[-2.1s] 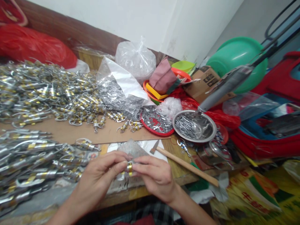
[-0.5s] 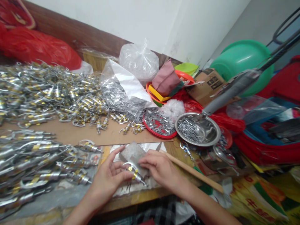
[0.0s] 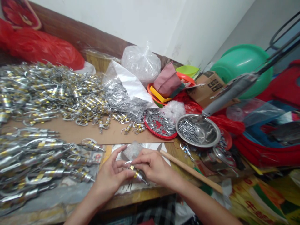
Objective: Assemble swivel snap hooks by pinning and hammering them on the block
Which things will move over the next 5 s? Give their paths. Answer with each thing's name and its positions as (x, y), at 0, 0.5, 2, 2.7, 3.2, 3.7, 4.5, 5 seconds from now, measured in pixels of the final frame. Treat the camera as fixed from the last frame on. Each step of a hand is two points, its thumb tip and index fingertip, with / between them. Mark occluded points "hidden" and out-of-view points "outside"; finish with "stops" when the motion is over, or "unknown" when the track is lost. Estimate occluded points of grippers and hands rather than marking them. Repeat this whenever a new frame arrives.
wooden-handled hammer: (188, 169) (189, 169) (187, 169) (172, 166) (174, 178) (181, 169) stops
silver and brass swivel snap hook: (136, 173) (136, 171) (134, 170) (136, 172) (137, 171) (138, 174) (140, 166) (137, 165)
left hand: (136, 170)/(127, 147) (137, 169)/(126, 146) (137, 170)/(127, 147) (137, 169)/(126, 147) (137, 169)/(125, 146) (134, 169)/(134, 170) (138, 167)/(138, 154) (138, 169)/(140, 158)
right hand: (135, 165)/(129, 165) (168, 153)/(166, 147) (147, 174)/(135, 168) (174, 175)/(170, 161) (177, 187)/(164, 173) (168, 148)/(164, 145) (155, 138)/(152, 137) (144, 165)/(139, 166)

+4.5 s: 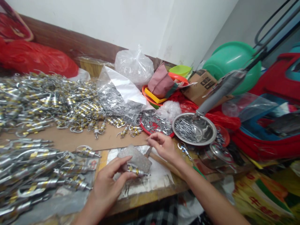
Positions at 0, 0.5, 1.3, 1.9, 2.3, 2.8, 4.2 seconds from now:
wooden-handled hammer: (173, 169) (173, 169) (173, 169) (173, 169) (173, 169) (173, 169) (164, 162)
silver and brass swivel snap hook: (135, 171) (131, 169) (133, 174) (130, 175) stops
left hand: (133, 171)/(133, 159) (133, 173)/(134, 162) (131, 173)/(132, 178) (132, 171)/(124, 153) (131, 172)/(122, 150) (130, 173)/(123, 152) (131, 171)/(121, 149)
right hand: (150, 140)/(147, 140) (139, 169)/(133, 171) (144, 178)/(133, 178) (156, 129)/(155, 127) (157, 129)/(157, 128) (154, 138)/(149, 138) (169, 172)/(163, 158)

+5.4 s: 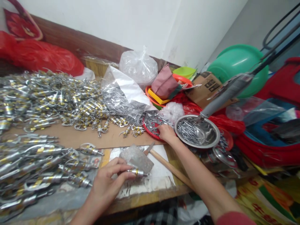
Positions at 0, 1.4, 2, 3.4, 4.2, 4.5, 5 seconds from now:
wooden-handled hammer: (172, 169) (172, 169) (172, 169) (172, 169) (169, 160) (168, 178) (172, 162)
left hand: (133, 172)/(136, 172) (133, 172)/(135, 174) (137, 175)/(129, 152) stops
right hand: (156, 130)/(157, 127) (147, 178)/(137, 175) (161, 132)/(160, 128) (141, 179)/(129, 172) (172, 166)/(169, 154) (167, 184)/(154, 169) (171, 163)/(169, 152)

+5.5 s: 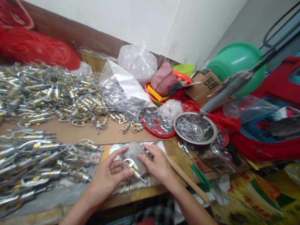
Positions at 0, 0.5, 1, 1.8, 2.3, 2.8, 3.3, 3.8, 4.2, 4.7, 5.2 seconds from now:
wooden-handled hammer: (179, 171) (179, 171) (179, 171) (170, 164) (170, 175) (169, 161) (176, 174) (176, 174) (176, 174) (169, 164) (170, 180)
silver and brass swivel snap hook: (135, 171) (132, 168) (129, 165) (133, 171) (134, 171) (134, 171) (135, 171) (132, 168) (131, 165) (134, 172) (135, 173)
left hand: (135, 169)/(128, 148) (135, 170)/(129, 149) (134, 170)/(128, 149) (135, 169)/(128, 149) (135, 169)/(127, 147) (135, 169)/(127, 148) (135, 169)/(129, 149) (134, 170)/(130, 151) (135, 170)/(135, 159) (135, 171)/(137, 165) (135, 171)/(136, 166)
right hand: (142, 155)/(142, 147) (140, 168)/(130, 166) (140, 172)/(132, 173) (170, 164)/(168, 159) (173, 182)/(160, 166) (167, 164)/(165, 152) (144, 155)/(143, 149) (140, 168)/(131, 167) (142, 175)/(132, 167) (163, 160)/(162, 151) (168, 185)/(156, 169)

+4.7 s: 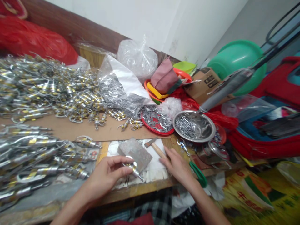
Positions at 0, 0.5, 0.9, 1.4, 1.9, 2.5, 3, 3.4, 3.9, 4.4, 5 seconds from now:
wooden-handled hammer: (168, 161) (169, 176) (167, 173) (167, 153) (180, 155) stops
silver and brass swivel snap hook: (133, 168) (134, 169) (134, 167) (116, 160) (82, 140) hidden hidden hidden hidden hidden hidden
silver and brass swivel snap hook: hidden hidden hidden hidden (98, 118) (100, 113) (130, 152) (127, 152) (132, 150) (134, 155) (130, 164)
left hand: (134, 167)/(136, 162) (134, 167)/(135, 162) (133, 168)/(128, 160) (122, 165)/(113, 151) (89, 129)/(85, 133) (104, 117)/(99, 109) (129, 150)/(130, 144) (129, 155)/(134, 145) (130, 155)/(131, 151) (129, 157)/(131, 160) (130, 163)/(121, 146)
right hand: (162, 156)/(161, 148) (166, 181)/(155, 165) (167, 178)/(154, 162) (163, 155)/(160, 143) (152, 127)/(151, 126) (150, 121)/(150, 119) (156, 124)/(153, 123) (129, 151)/(126, 149) (135, 162)/(135, 151) (142, 168)/(132, 163) (148, 142)/(143, 140)

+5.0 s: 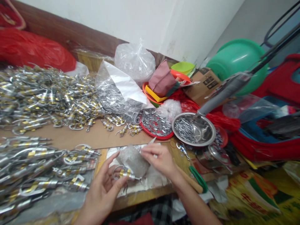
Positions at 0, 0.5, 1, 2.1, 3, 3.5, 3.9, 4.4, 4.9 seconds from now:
wooden-handled hammer: (177, 168) (177, 168) (177, 168) (159, 168) (171, 171) stops
left hand: (126, 174)/(118, 154) (128, 173)/(118, 151) (127, 176)/(118, 150) (128, 176)/(117, 149) (126, 174)/(129, 174) (128, 173)/(132, 171) (127, 172)/(130, 165) (126, 171)/(130, 169) (126, 172)/(127, 175)
right hand: (145, 149)/(140, 148) (153, 128)/(152, 126) (131, 168)/(129, 171) (161, 172)/(152, 158) (162, 142)/(159, 140) (153, 125)/(154, 122) (131, 166)/(130, 166) (131, 171)/(130, 168) (140, 180)/(132, 178)

